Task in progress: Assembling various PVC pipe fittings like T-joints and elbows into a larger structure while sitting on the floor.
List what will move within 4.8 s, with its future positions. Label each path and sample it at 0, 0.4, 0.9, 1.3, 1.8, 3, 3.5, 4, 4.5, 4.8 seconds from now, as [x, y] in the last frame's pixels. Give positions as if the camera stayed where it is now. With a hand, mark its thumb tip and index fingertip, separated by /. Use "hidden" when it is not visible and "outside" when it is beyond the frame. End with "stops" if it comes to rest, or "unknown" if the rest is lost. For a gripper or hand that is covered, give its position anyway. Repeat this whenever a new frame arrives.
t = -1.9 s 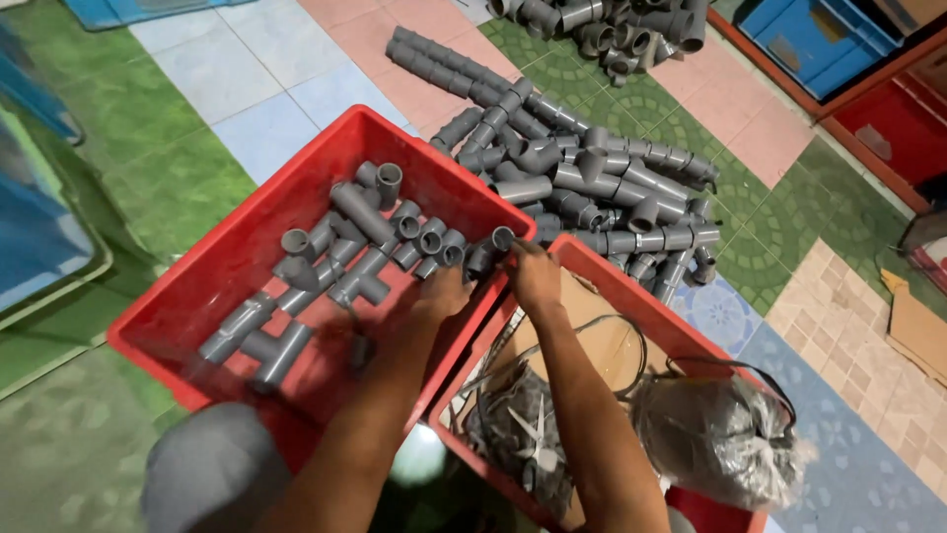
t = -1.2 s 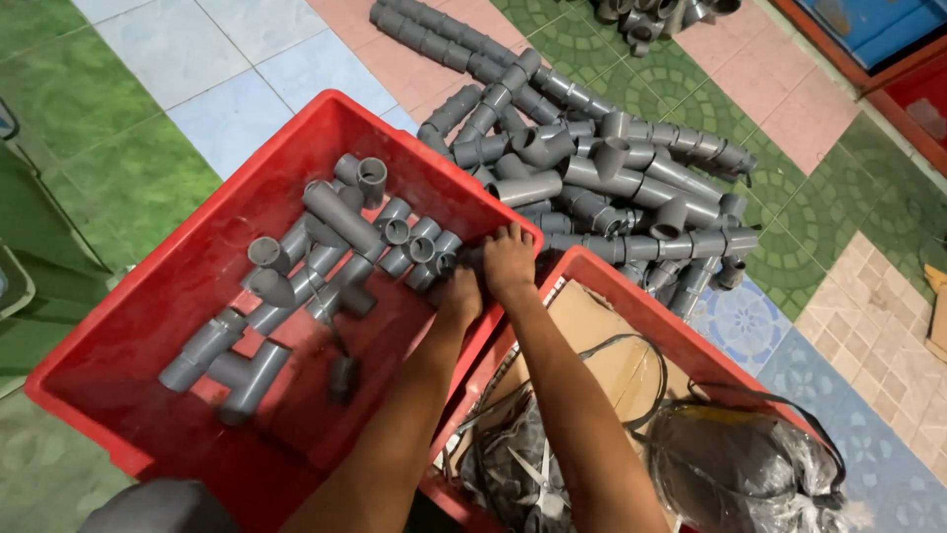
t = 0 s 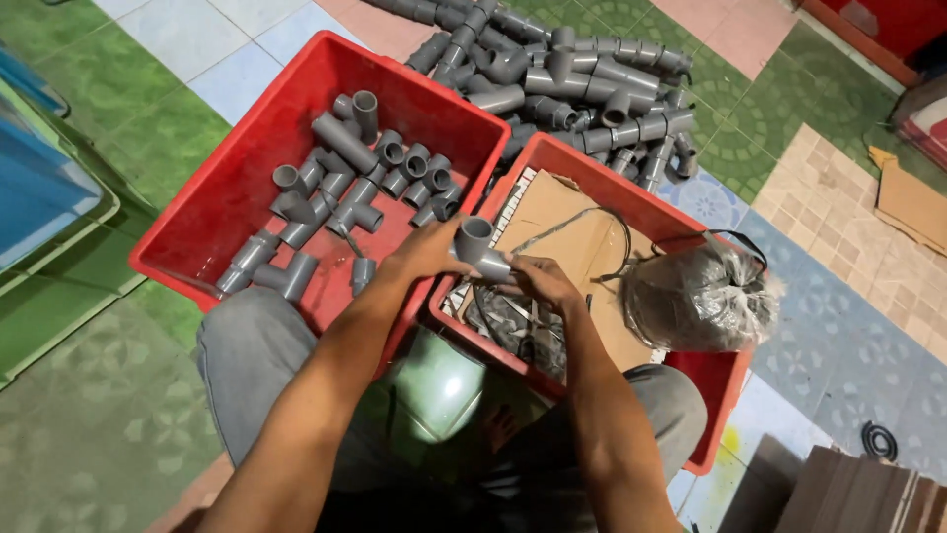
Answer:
gray PVC T-joint: [479, 250] [472, 245] [473, 253] [468, 263] [472, 270] [483, 281] [628, 383] [628, 383] hidden hidden
long dark strap: [584, 215] [580, 218] [625, 267] [611, 284] [605, 300] [582, 263] [471, 249] [411, 213] [439, 296] [426, 273]
left hand: [477, 279]/[470, 226] [464, 278]/[456, 226] [469, 279]/[459, 227] [462, 284]/[454, 232] [457, 290]/[450, 236] [416, 273]/[417, 277] [427, 225]/[417, 216] [420, 210]/[430, 232] [438, 252]/[433, 265] [432, 253]/[430, 269]
right hand: [500, 252]/[498, 259] [506, 276]/[503, 275] [556, 283]/[554, 281] [526, 284]/[521, 280] [506, 286]/[507, 279] [505, 308]/[507, 284] [510, 313]/[509, 309] [508, 340]/[514, 338] [431, 307]/[439, 273] [424, 302]/[437, 275]

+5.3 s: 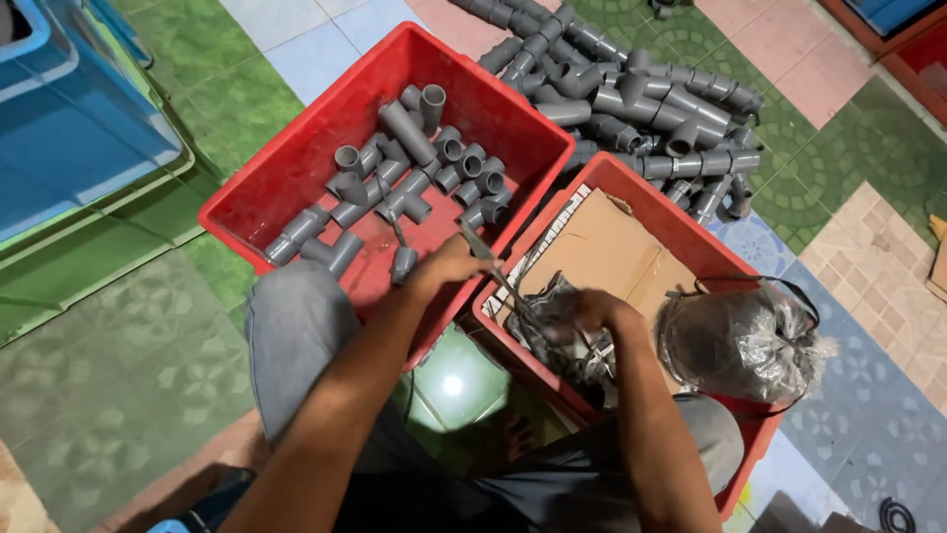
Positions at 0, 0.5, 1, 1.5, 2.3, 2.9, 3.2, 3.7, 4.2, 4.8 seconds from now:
long dark strap: [503, 281] [545, 287] stops
gray PVC T-joint: [426, 104] [426, 104] [426, 104] [426, 104] [426, 104] [426, 104] [426, 104] [416, 127] [443, 155] [460, 206]
gray PVC T-joint: [407, 132] [407, 132] [407, 132] [407, 132] [423, 140] [400, 144] [408, 141] [410, 148] [443, 197] hidden
gray PVC T-joint: [481, 182] [481, 182] [473, 158] [458, 237] hidden hidden hidden hidden hidden hidden
left hand: [497, 259]/[489, 257] [453, 212]/[442, 209] [488, 218]/[462, 181] [446, 229]/[444, 222] [413, 138]/[398, 117] [425, 200]/[403, 203] [401, 169]/[394, 134] [410, 180]/[412, 145] [432, 205]/[437, 199] [435, 253]/[431, 238]
right hand: [557, 326]/[562, 316] [510, 209]/[516, 190] [493, 205]/[495, 154] [459, 227]/[470, 224] [433, 169]/[450, 151] [456, 128]/[450, 153] [439, 140]/[438, 127] [433, 129]/[434, 138] [437, 171]/[446, 177] [468, 248]/[476, 238]

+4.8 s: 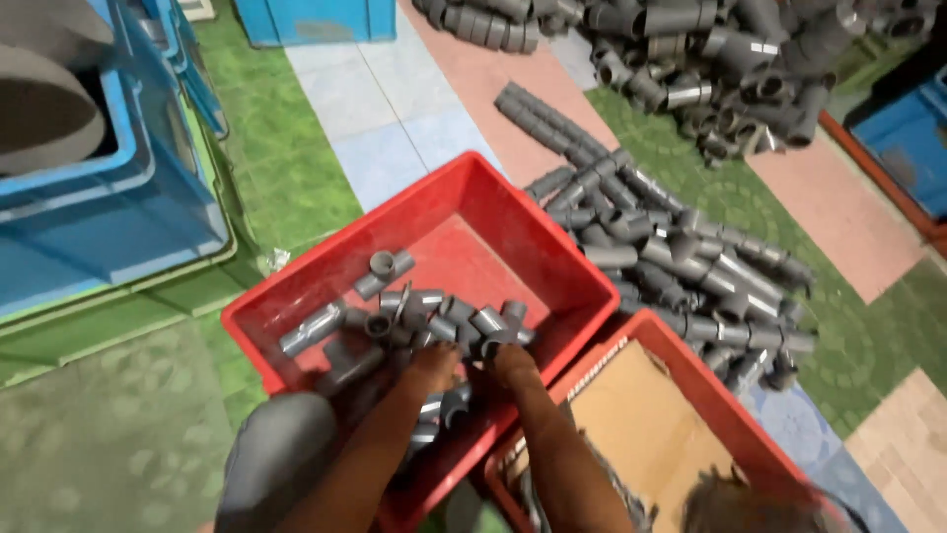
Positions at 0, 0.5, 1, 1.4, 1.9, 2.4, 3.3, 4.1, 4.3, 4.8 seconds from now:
gray PVC T-joint: hidden hidden [449, 406] [505, 417] [522, 425] [523, 424] [520, 418] [516, 417] [517, 416] [522, 424]
long dark strap: hidden [569, 465] [569, 465] [567, 466] [565, 468] [586, 520] [578, 498] [572, 500] [571, 498] outside
left hand: [459, 380]/[457, 361] [441, 429]/[431, 398] [435, 414]/[437, 386] [504, 455]/[499, 409] [498, 452]/[501, 397] [502, 447]/[498, 399] [500, 441]/[499, 383] [493, 440]/[495, 385] [498, 437]/[499, 381] [499, 448]/[502, 391]
right hand: [493, 377]/[503, 366] [474, 398]/[482, 402] [474, 410]/[474, 400] [527, 445]/[534, 411] [569, 477]/[570, 475] outside/[595, 521] [603, 513]/[598, 501] [594, 526]/[593, 516] [582, 523]/[581, 512] outside

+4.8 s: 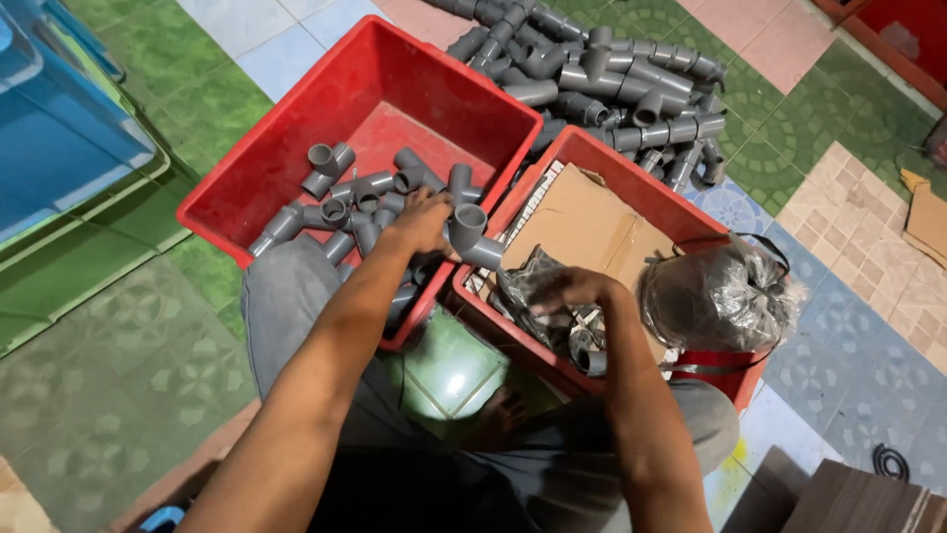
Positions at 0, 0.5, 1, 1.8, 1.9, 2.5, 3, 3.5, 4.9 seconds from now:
gray PVC T-joint: [473, 237] [471, 237] [470, 239] [472, 239] [473, 237] [479, 247] [478, 255] [492, 276] [522, 298]
long dark strap: [515, 296] [512, 273] [562, 307] [510, 296] [516, 304] [566, 377] [527, 375] [567, 319] [619, 308]
left hand: [458, 259]/[451, 217] [446, 249]/[443, 218] [439, 255]/[440, 229] [441, 257]/[443, 228] [442, 255]/[444, 225] [448, 270]/[450, 238] [448, 276]/[452, 239] [465, 292]/[480, 257] [481, 306]/[490, 267]
right hand: [528, 314]/[530, 294] [523, 284]/[517, 277] [554, 293]/[549, 291] [514, 297]/[517, 279] [523, 290]/[526, 285] [535, 398]/[567, 384] [538, 407]/[534, 385] [610, 343]/[603, 349] [529, 351]/[542, 301]

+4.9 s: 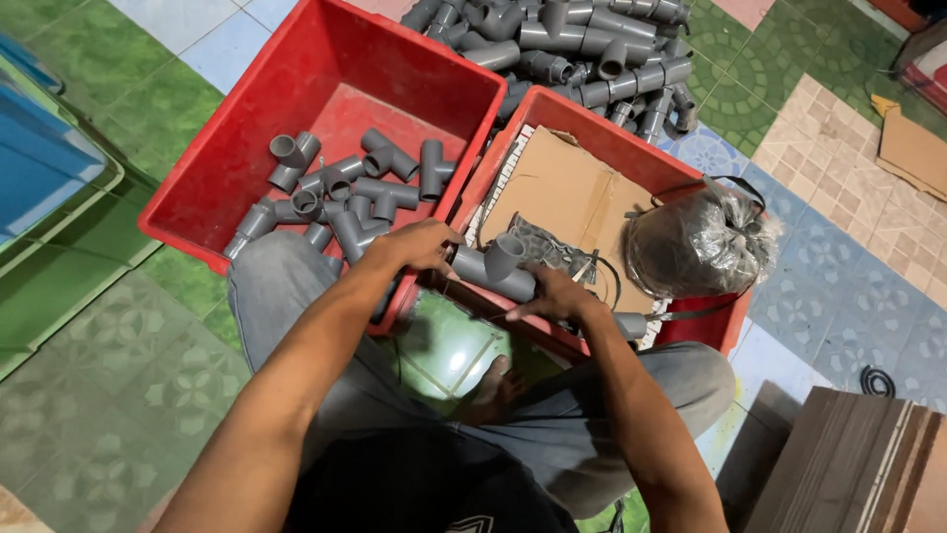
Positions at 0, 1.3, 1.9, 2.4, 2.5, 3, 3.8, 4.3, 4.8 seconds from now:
gray PVC T-joint: [627, 326] [627, 326] [627, 326] [627, 326] [627, 326] [557, 345] [495, 363] [438, 374] [438, 374]
gray PVC T-joint: [496, 268] [496, 299] [455, 304] [469, 309] [475, 314] [474, 313] [465, 303] [432, 311] [433, 337]
long dark strap: [592, 266] [452, 225] [487, 212] [538, 194] [548, 190] [507, 217] [499, 217] [478, 214] [441, 231]
left hand: [454, 281]/[461, 241] [452, 204]/[453, 198] [504, 132]/[507, 134] [493, 221]/[502, 195] [528, 273]/[501, 300] [500, 241]/[491, 279] [510, 251]/[491, 282] [493, 208]/[471, 233] [438, 124]/[443, 183]
right hand: [507, 320]/[517, 269] [529, 338]/[526, 292] [463, 291]/[462, 296] [494, 225]/[493, 240] [517, 197]/[510, 213] [578, 341]/[565, 321] [491, 337]/[495, 309] [443, 344]/[450, 298] [439, 354]/[448, 354]

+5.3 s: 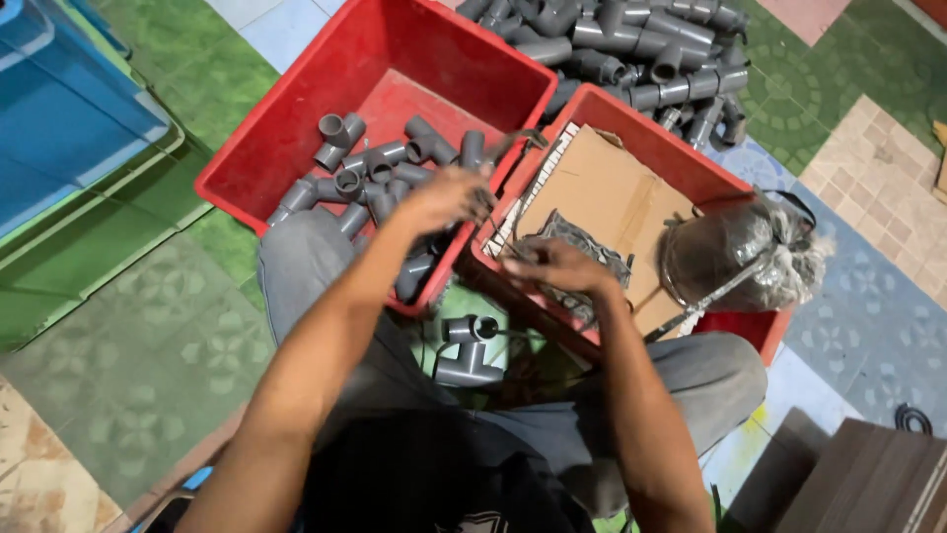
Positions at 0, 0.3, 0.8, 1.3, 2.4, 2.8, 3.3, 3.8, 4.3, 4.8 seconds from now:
gray PVC T-joint: hidden hidden hidden [401, 219] [441, 193] [437, 180] [441, 181] [452, 187] [488, 209] [482, 203]
long dark strap: [496, 215] [491, 196] [517, 182] [517, 182] [517, 182] [503, 164] [525, 214] [534, 226] [658, 303] [655, 307]
left hand: [495, 167]/[492, 190] [455, 176]/[447, 178] [385, 219]/[383, 219] [400, 225]/[383, 221] [436, 216]/[428, 186] [435, 202]/[418, 167] [441, 203]/[424, 165] [450, 207]/[434, 168] [474, 237]/[476, 185] [433, 221]/[433, 211]
right hand: [504, 266]/[509, 265] [546, 250]/[547, 260] [428, 207]/[431, 194] [393, 211]/[414, 212] [436, 182]/[454, 143] [505, 169]/[512, 171] [554, 226]/[548, 221] [567, 238]/[556, 232] [490, 254]/[503, 212] [480, 242]/[505, 218]

